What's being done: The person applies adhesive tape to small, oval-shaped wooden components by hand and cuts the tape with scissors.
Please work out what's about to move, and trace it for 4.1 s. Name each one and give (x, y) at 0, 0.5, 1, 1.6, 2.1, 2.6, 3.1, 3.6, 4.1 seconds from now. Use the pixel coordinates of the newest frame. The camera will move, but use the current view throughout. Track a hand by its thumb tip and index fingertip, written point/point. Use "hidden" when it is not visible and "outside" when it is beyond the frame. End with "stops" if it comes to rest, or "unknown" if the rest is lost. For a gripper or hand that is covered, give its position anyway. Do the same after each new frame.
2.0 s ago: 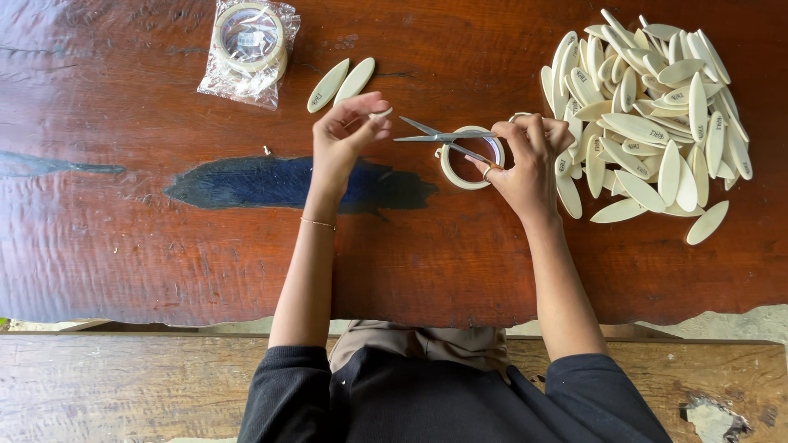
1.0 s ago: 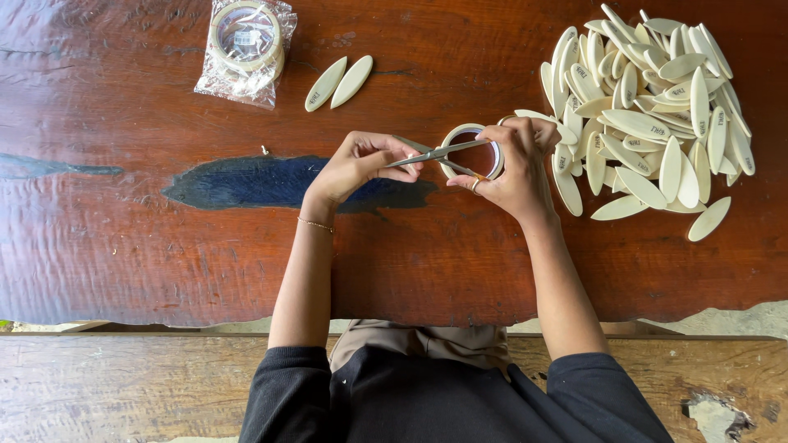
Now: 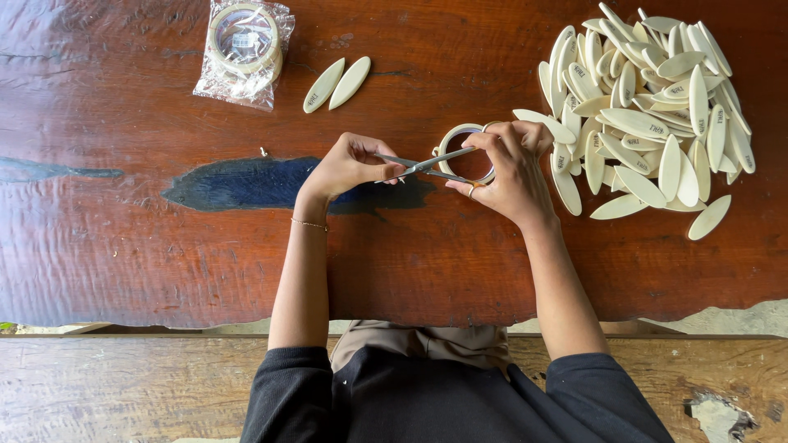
steel scissors with gold handles: (428, 164) (429, 160) (458, 137) (491, 115) (506, 107) (504, 111) (457, 98) (359, 127) (368, 123)
left hand: (404, 173)/(404, 167) (399, 166)/(395, 162) (329, 112)/(320, 123) (259, 134)/(254, 135) (259, 153)/(251, 132) (257, 160)/(252, 139) (472, 187)/(473, 189) (539, 122)/(548, 111) (560, 131)/(569, 92)
right hand: (454, 180)/(466, 146) (456, 178)/(466, 145) (459, 154)/(490, 130) (472, 137)/(508, 123) (482, 130)/(516, 117) (480, 136)/(512, 123) (442, 137)/(458, 131) (365, 159)/(375, 151) (373, 158)/(383, 149)

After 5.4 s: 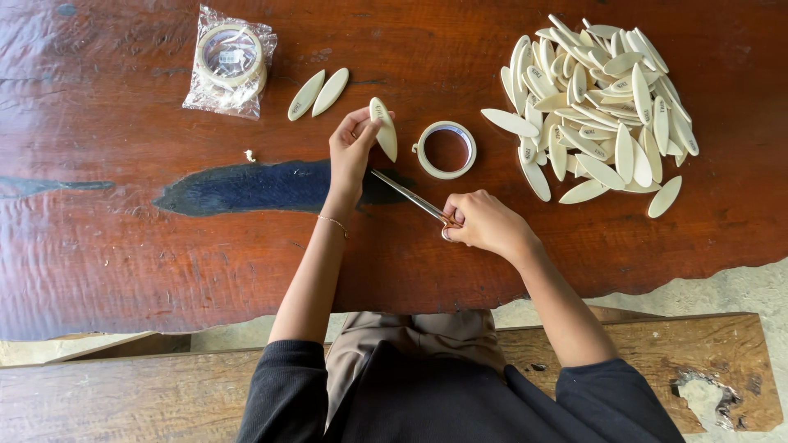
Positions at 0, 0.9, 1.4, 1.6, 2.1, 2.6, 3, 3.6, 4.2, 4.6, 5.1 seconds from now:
unwrapped roll of masking tape: (446, 149) (443, 146) (448, 133) (453, 121) (447, 125) (450, 129) (450, 136) (442, 141) (450, 140) (507, 145) (493, 157)
oval wooden piece: (383, 128) (398, 127) (382, 123) (381, 125) (374, 139) (379, 140) (381, 139) (371, 137) (343, 127) (354, 134) (366, 136)
left hand: (378, 120)/(376, 108) (399, 140)/(390, 104) (395, 125)/(387, 129) (388, 136)/(388, 128) (412, 143)/(398, 130) (406, 139)/(405, 137) (412, 139)/(405, 137) (401, 137)/(390, 118) (371, 119)/(352, 108) (385, 125)/(360, 108) (398, 135)/(383, 112)
right hand: (450, 237)/(450, 224) (435, 178)/(437, 164) (438, 171)/(448, 161) (440, 155)/(451, 152) (428, 163)/(437, 159) (435, 161)/(445, 162) (438, 164)/(449, 171) (441, 166)/(451, 174) (458, 163)/(465, 165) (471, 156)/(493, 156) (401, 154)/(408, 131)

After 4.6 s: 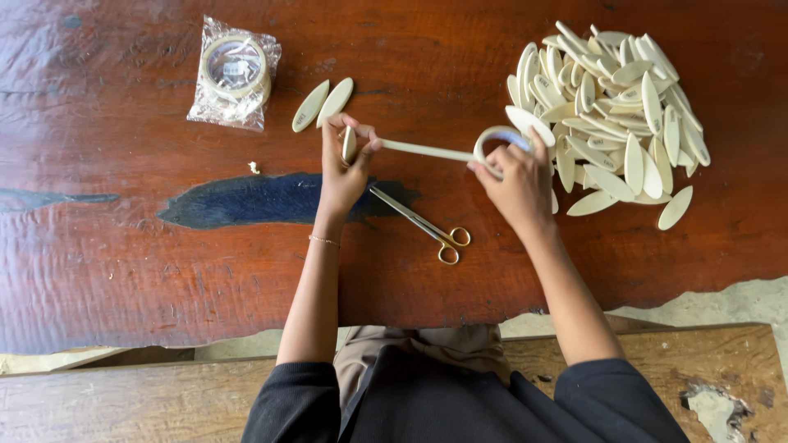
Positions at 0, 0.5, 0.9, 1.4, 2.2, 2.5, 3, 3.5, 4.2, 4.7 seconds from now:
unwrapped roll of masking tape: (504, 153) (490, 165) stops
oval wooden piece: (348, 144) (360, 146) (353, 148) (399, 139) (410, 147) stops
left hand: (379, 135)/(353, 119) (392, 145)/(377, 121) (353, 133)/(369, 136) (395, 134)/(403, 148) (409, 147)/(420, 127) (407, 144)/(420, 128) (405, 145)/(418, 130) (406, 153)/(415, 135) (400, 155)/(415, 136) (395, 148)/(409, 134)
right hand: (468, 163)/(490, 162) (396, 164)/(403, 141) (405, 158)/(408, 153) (405, 150)/(405, 149) (411, 148)/(412, 147) (410, 148)/(410, 148) (411, 148)/(411, 149) (410, 148)/(411, 149) (410, 151)/(410, 150) (406, 155)/(405, 148)

